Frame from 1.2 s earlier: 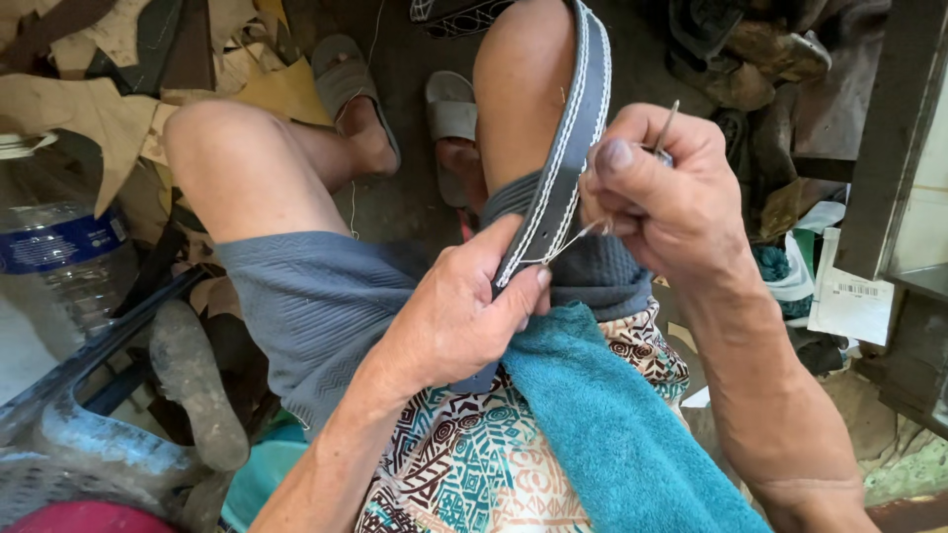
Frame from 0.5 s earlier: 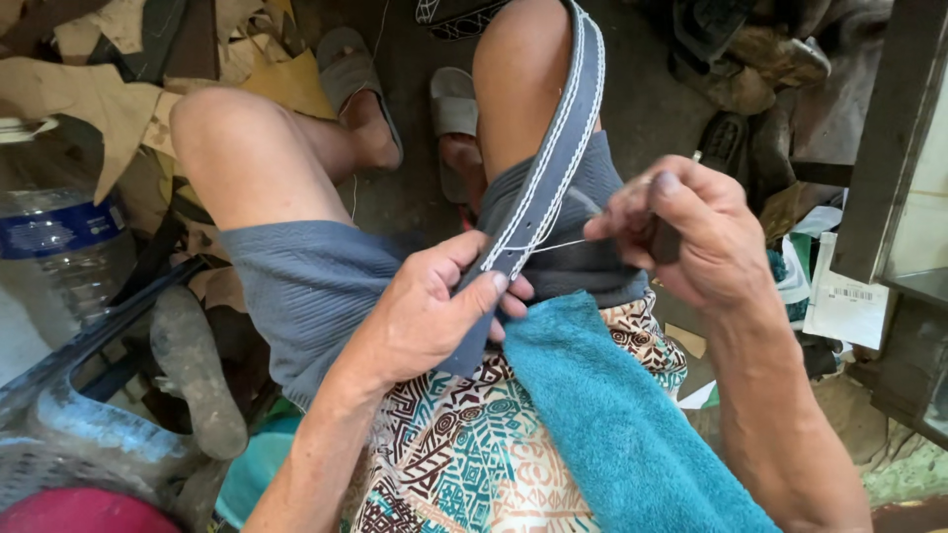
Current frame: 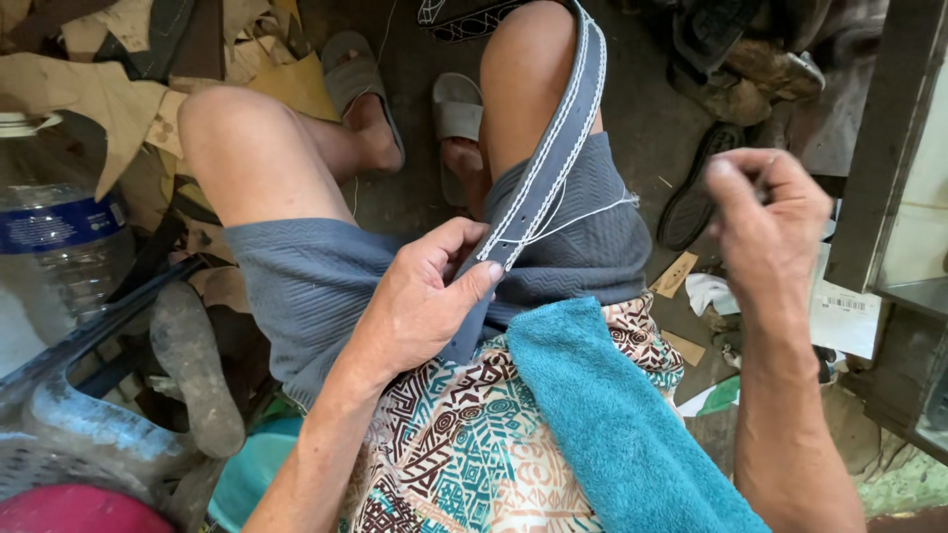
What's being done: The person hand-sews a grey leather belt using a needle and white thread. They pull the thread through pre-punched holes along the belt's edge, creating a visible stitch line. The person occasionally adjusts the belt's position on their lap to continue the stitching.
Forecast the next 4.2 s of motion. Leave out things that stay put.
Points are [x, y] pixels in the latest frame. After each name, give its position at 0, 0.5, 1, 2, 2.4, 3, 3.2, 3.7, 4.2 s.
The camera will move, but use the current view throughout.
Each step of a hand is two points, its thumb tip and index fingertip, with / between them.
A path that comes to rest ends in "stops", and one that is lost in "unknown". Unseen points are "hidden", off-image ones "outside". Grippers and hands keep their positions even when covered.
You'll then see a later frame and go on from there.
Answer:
grey leather belt with white stitching: [573, 118] [562, 119] [538, 121] [550, 114] [531, 112] [532, 138] [544, 129] [506, 129] [316, 122]
metal sewing needle tool: [760, 188] hidden hidden hidden hidden hidden hidden hidden outside
white thread: [575, 221] [524, 242] [526, 241] [492, 254] [512, 244] [485, 266] [494, 257] [459, 223] [413, 178]
left hand: [497, 269]/[504, 250] [490, 277]/[499, 257] [442, 289]/[460, 266] [411, 305]/[372, 324] [472, 358]/[448, 320] [535, 417]/[508, 374] [474, 386]/[464, 378] [536, 293]/[532, 233] [239, 203]/[296, 189]
right hand: [721, 166]/[716, 170] [540, 228]/[545, 213] [506, 266]/[508, 228] [550, 217]/[539, 190] [501, 177]/[516, 180] [564, 157]/[500, 105] [571, 149]/[500, 97] [532, 93]/[475, 81] [499, 1]/[506, 7]

